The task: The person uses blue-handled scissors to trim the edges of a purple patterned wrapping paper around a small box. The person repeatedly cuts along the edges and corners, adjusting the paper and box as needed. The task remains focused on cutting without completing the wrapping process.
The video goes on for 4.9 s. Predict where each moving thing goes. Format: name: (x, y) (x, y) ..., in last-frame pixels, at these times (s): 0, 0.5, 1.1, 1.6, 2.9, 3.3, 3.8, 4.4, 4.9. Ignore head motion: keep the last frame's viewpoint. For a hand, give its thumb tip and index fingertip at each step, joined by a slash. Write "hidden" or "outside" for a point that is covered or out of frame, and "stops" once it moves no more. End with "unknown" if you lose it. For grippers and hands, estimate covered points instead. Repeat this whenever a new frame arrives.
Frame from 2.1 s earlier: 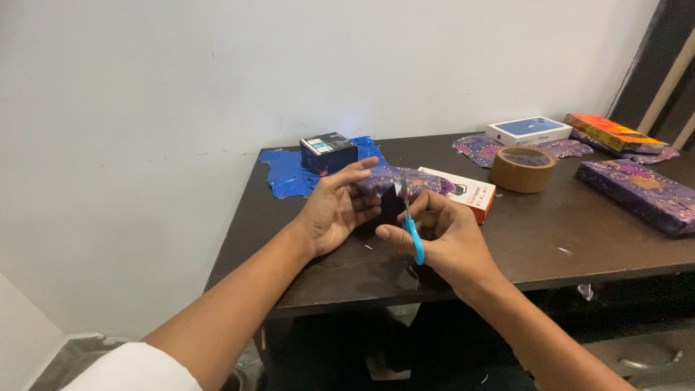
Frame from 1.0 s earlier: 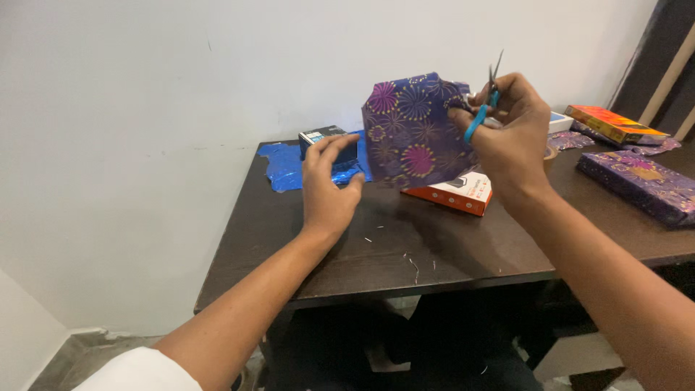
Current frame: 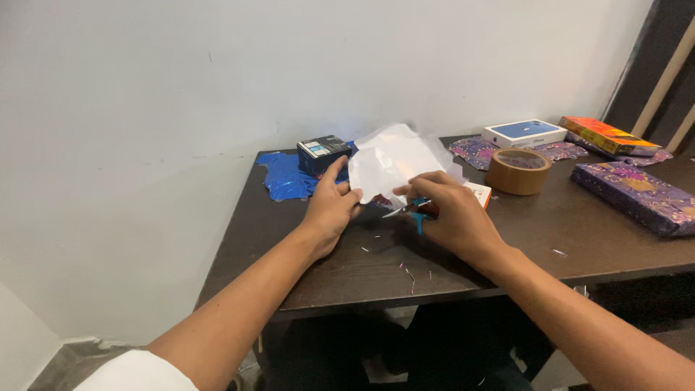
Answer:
blue-handled scissors: (412, 209) (388, 219) (394, 216) (396, 220) (421, 193) (429, 186) (437, 181) (452, 187) (445, 188)
purple patterned wrapping paper sheet: (397, 163) (393, 173) (391, 161) (394, 160) (391, 144) (387, 145) (388, 149) (383, 156) (373, 141)
left hand: (362, 191)/(346, 155) (363, 199)/(360, 155) (352, 187)/(338, 163) (341, 179)/(333, 166) (361, 194)/(356, 194) (368, 198)/(365, 193) (367, 191)/(371, 190) (357, 186)/(327, 158) (365, 190)/(376, 177)
right hand: (404, 217)/(405, 197) (404, 220)/(389, 207) (410, 221)/(391, 208) (393, 230)/(389, 213) (428, 204)/(425, 183) (436, 195)/(434, 183) (441, 194)/(443, 181) (420, 179)/(457, 167) (413, 179)/(422, 197)

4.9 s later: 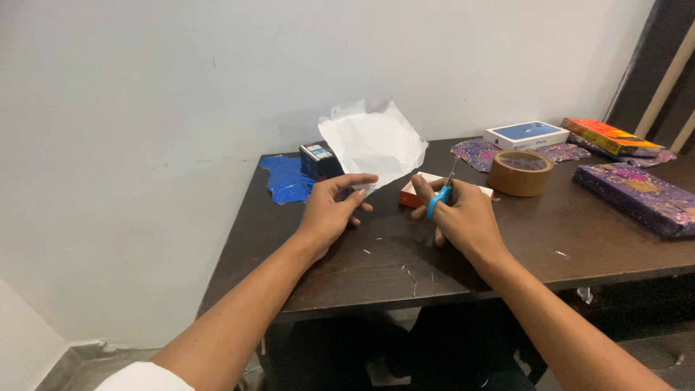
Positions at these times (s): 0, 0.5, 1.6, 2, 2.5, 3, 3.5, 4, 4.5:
blue-handled scissors: (445, 189) (464, 175) (424, 205) (440, 226) (436, 216) (423, 223) (396, 176) (391, 181) (428, 171)
purple patterned wrapping paper sheet: (372, 143) (424, 132) (354, 177) (353, 176) (353, 178) (352, 179) (352, 156) (365, 159) (365, 158)
left hand: (365, 192)/(376, 180) (392, 208)/(397, 201) (359, 174)/(366, 181) (337, 167)/(363, 181) (337, 166)/(363, 184) (339, 161)/(358, 187) (306, 153)/(324, 174) (323, 152)/(334, 174) (327, 151)/(336, 175)
right hand: (412, 181)/(422, 199) (432, 169)/(443, 184) (423, 231)/(428, 202) (454, 262)/(448, 231) (458, 247)/(454, 228) (447, 256)/(464, 231) (376, 169)/(373, 192) (376, 174)/(361, 195) (412, 156)/(396, 177)

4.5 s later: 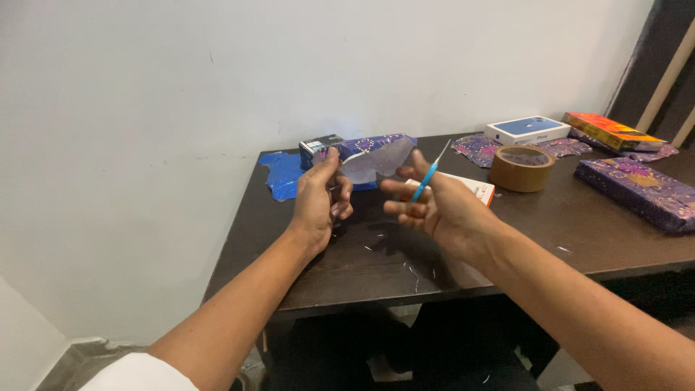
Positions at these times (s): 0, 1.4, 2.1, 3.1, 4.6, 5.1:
blue-handled scissors: (433, 168) (416, 187) (389, 200) (427, 177) (392, 199) (424, 178)
purple patterned wrapping paper sheet: (369, 155) (349, 165) (337, 168) (356, 174) (347, 161) (361, 167)
left hand: (331, 148)/(340, 172) (374, 167)/(375, 173) (384, 183)/(379, 186) (391, 187)/(391, 191) (360, 161)/(368, 170) (378, 172)/(383, 177)
right hand: (417, 153)/(401, 175) (394, 201)/(411, 192) (389, 213)/(393, 189) (401, 187)/(414, 181) (371, 206)/(387, 211) (405, 177)/(402, 193)

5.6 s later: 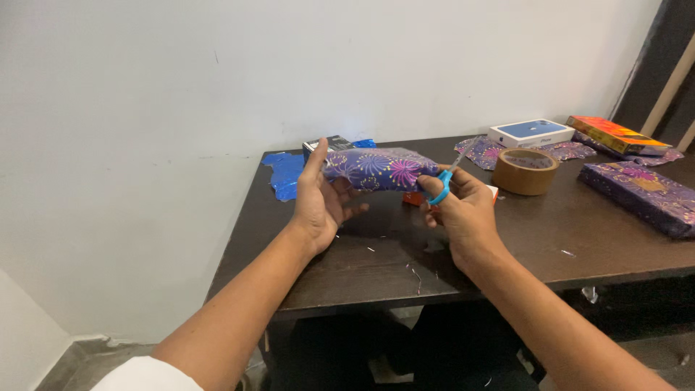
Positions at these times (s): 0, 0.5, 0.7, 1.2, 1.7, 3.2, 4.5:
blue-handled scissors: (448, 173) (463, 130) (434, 167) (399, 193) (385, 176) (370, 203) (374, 200)
purple patterned wrapping paper sheet: (378, 169) (368, 156) (309, 133) (327, 162) (333, 161) (325, 162) (327, 164)
left hand: (323, 142)/(355, 158) (350, 159)/(353, 163) (331, 149)/(333, 167) (319, 157)/(347, 166) (328, 156)/(361, 167) (360, 170)/(359, 178) (364, 172)/(362, 181)
right hand: (423, 179)/(425, 174) (438, 144)/(452, 139) (415, 181)/(431, 177) (376, 196)/(392, 214) (367, 178)/(362, 187) (351, 210)/(365, 222) (353, 209)/(367, 220)

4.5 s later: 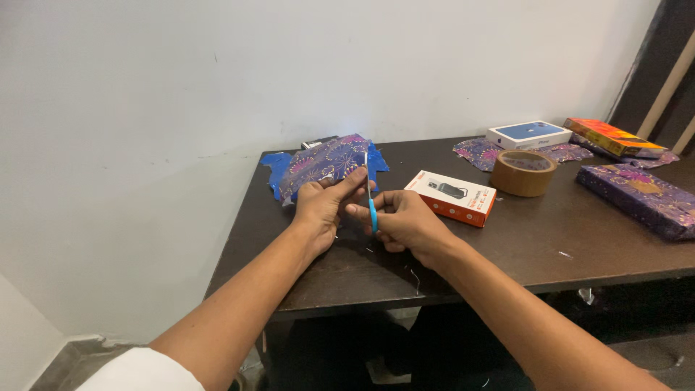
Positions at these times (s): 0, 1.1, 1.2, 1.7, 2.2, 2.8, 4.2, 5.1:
right hand: (350, 209)/(364, 220) (349, 204)/(365, 221) (350, 204)/(364, 219) (350, 204)/(366, 220) (355, 193)/(364, 213) (355, 203)/(369, 220) (358, 193)/(362, 211) (355, 194)/(365, 211)

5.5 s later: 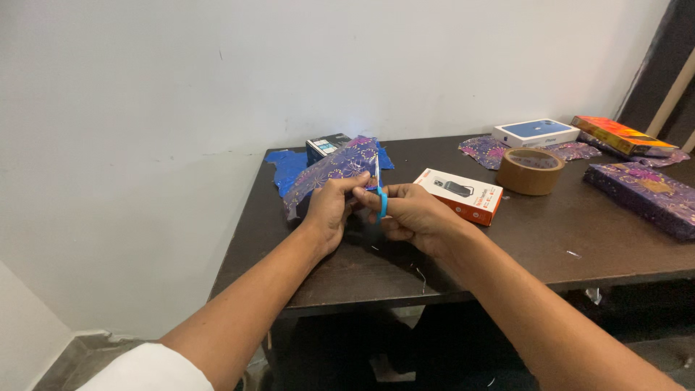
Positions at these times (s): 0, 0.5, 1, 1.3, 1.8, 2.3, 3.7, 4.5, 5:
blue-handled scissors: (380, 190) (388, 182) (400, 184) (414, 178) (446, 176) (417, 192) (460, 191) (422, 205) (417, 213)
purple patterned wrapping paper sheet: (331, 168) (336, 167) (335, 164) (335, 164) (334, 164) (342, 166) (412, 177) (396, 172) (400, 170)
left hand: (364, 174)/(371, 184) (366, 178)/(367, 187) (365, 173)/(362, 184) (364, 174)/(361, 183) (366, 174)/(362, 187) (365, 180)/(365, 186) (385, 181)/(368, 155) (368, 178)/(370, 165) (381, 188)/(376, 165)
right hand: (359, 191)/(369, 208) (368, 181)/(375, 198) (381, 184)/(389, 196) (399, 176)/(397, 181) (458, 149)/(441, 155) (394, 187)/(395, 179) (435, 180)/(442, 185) (401, 203)/(419, 226) (405, 208)/(420, 234)

